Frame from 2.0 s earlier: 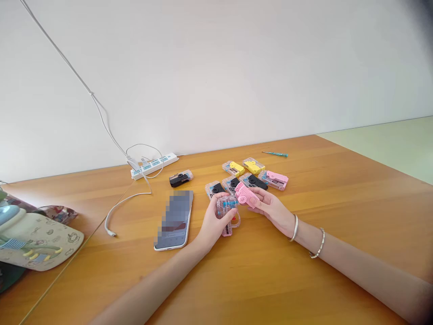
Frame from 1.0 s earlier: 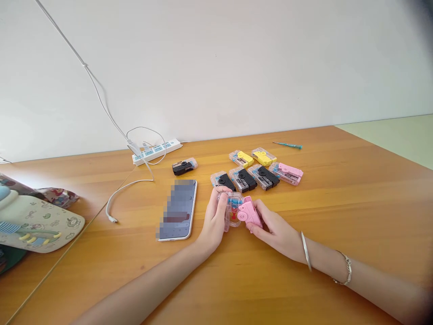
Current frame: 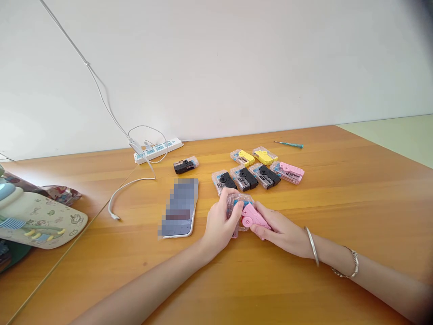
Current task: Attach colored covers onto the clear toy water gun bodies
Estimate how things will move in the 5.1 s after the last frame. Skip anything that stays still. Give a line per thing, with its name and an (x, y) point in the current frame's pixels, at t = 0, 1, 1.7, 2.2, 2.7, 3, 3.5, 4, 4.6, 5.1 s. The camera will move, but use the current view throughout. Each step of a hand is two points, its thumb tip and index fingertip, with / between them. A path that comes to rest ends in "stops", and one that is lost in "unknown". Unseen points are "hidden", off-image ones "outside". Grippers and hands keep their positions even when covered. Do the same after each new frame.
pink gun cover: (254, 217) (253, 215) (258, 211) (258, 211) (259, 209) (261, 211) (257, 217) stops
right hand: (250, 226)/(248, 222) (254, 226)/(251, 203) (257, 213)/(254, 206) (258, 213)/(255, 205) (257, 213)/(253, 203) (254, 218)/(257, 211) (253, 219)/(260, 226) (254, 219)/(260, 226) (249, 216)/(257, 226) (249, 218)/(251, 228)

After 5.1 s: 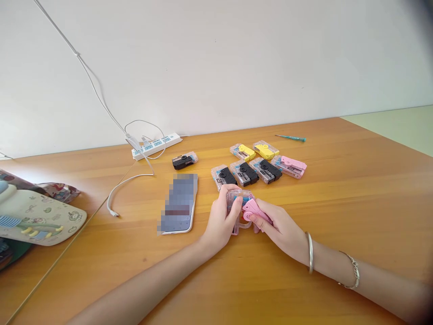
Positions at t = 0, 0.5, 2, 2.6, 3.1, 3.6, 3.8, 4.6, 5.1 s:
pink gun cover: (256, 213) (254, 213) (256, 210) (257, 209) (259, 210) (260, 203) (258, 203) (256, 207) (258, 207)
right hand: (249, 213)/(251, 223) (246, 214)/(250, 222) (246, 212)/(254, 217) (247, 213)/(244, 210) (252, 216)/(244, 207) (261, 206)/(255, 197) (259, 205)/(258, 204) (258, 208)/(252, 199) (256, 209)/(255, 201)

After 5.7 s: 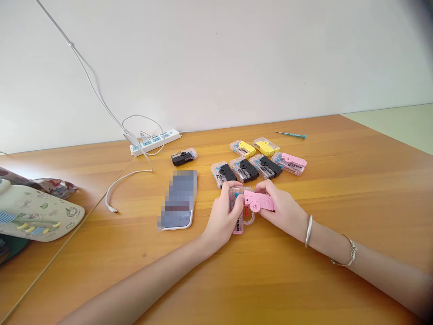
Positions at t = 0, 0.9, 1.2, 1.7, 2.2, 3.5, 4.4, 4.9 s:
clear toy water gun body with pink base: (239, 208) (238, 205) (244, 208) (245, 200) (276, 176) (315, 156) stops
pink gun cover: (258, 201) (253, 210) (256, 206) (257, 199) (282, 168) (312, 149) stops
clear toy water gun body with pink base: (290, 165) (290, 165) (290, 165) (290, 165) hidden (287, 164) (245, 200) (241, 208)
pink gun cover: (294, 160) (294, 160) (294, 160) (294, 160) (294, 160) (291, 160) (255, 194) (259, 194)
left hand: (241, 196)/(242, 188) (232, 188)/(235, 186) (237, 190)/(239, 186) (240, 189)/(239, 182) (245, 198)/(248, 191) (247, 212)/(257, 212) (244, 191)/(245, 183) (243, 191)/(248, 187)
right hand: (255, 204)/(256, 195) (252, 224)/(247, 196) (247, 228)/(247, 189) (251, 220)/(253, 179) (276, 187)/(269, 170) (289, 171)/(288, 160) (250, 217)/(250, 190) (271, 200)/(258, 187)

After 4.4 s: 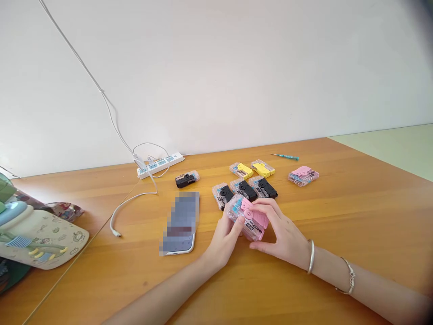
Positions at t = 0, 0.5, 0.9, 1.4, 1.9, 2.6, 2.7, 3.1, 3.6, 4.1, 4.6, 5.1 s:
clear toy water gun body with pink base: (245, 222) (242, 229) (249, 242) (249, 240) (250, 235) (252, 227) (252, 227) (252, 225) (253, 228) (251, 232) (250, 237) (250, 236)
pink gun cover: (255, 215) (259, 215) (266, 223) (262, 219) (263, 216) (266, 212) (267, 212) (266, 211) (269, 211) (265, 212) (263, 219) (262, 218)
left hand: (244, 213)/(245, 205) (243, 213)/(247, 208) (254, 228)/(257, 219) (251, 221)/(255, 212) (250, 220)/(253, 209) (251, 221)/(251, 203) (252, 221)/(251, 203) (251, 220)/(250, 202) (254, 225)/(252, 205) (254, 223)/(250, 210) (257, 229)/(253, 213) (256, 228)/(253, 204)
right hand: (251, 240)/(249, 211) (270, 222)/(256, 208) (266, 225)/(253, 212) (261, 220)/(263, 216) (262, 215)/(266, 212) (273, 209)/(262, 201) (272, 209)/(263, 202) (271, 209)/(263, 202) (268, 214)/(267, 200) (263, 215)/(260, 202) (265, 216)/(258, 211) (260, 218)/(258, 210)

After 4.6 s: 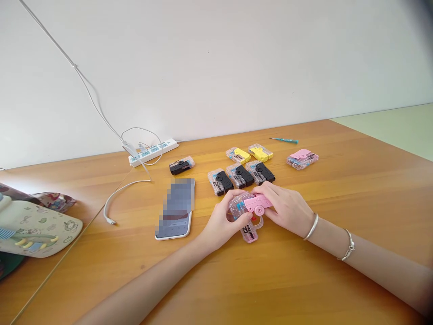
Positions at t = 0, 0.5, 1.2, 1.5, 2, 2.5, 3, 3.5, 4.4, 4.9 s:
clear toy water gun body with pink base: (245, 220) (245, 220) (246, 223) (245, 226) (247, 218) (247, 218) (250, 228) (252, 241) stops
pink gun cover: (258, 203) (258, 202) (257, 203) (257, 203) (260, 197) (263, 198) (271, 180) (262, 193) (246, 198) (241, 197)
left hand: (252, 213)/(248, 197) (251, 212)/(249, 188) (250, 210)/(250, 194) (250, 211)/(249, 196) (248, 209)/(245, 193) (248, 210)/(246, 194) (253, 219)/(251, 199) (248, 208)/(245, 196) (250, 206)/(254, 215) (243, 203)/(245, 221)
right hand: (261, 200)/(254, 195) (255, 202)/(254, 194) (254, 204)/(259, 196) (253, 205)/(258, 197) (255, 203)/(253, 191) (256, 203)/(255, 197) (265, 183)/(266, 183) (258, 200)/(262, 186) (255, 204)/(256, 203) (250, 206)/(249, 205)

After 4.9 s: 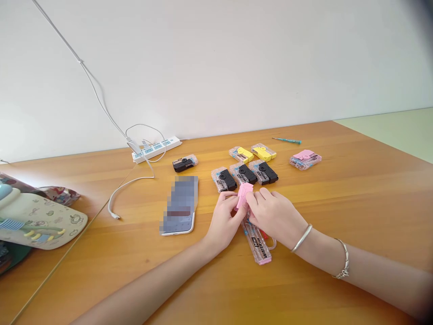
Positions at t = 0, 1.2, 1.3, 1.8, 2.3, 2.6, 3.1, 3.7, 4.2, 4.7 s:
pink gun cover: (244, 195) (241, 193) (242, 194) (248, 197) (273, 226) (273, 226) (257, 204) (249, 213) (258, 218) (254, 220)
left hand: (247, 201)/(248, 219) (238, 196)/(242, 212) (240, 197)/(246, 209) (247, 207)/(261, 210) (260, 236)/(269, 239) (260, 236)/(269, 238) (250, 214)/(261, 218) (249, 210)/(258, 207) (258, 220)/(269, 214) (257, 212)/(259, 229)
right hand: (253, 205)/(252, 204) (248, 194)/(247, 194) (254, 193)/(250, 192) (250, 198)/(244, 192) (197, 208)/(188, 203) (201, 204)/(191, 199) (259, 197)/(249, 189) (269, 205)/(260, 196) (267, 211)/(260, 206) (264, 211)/(260, 212)

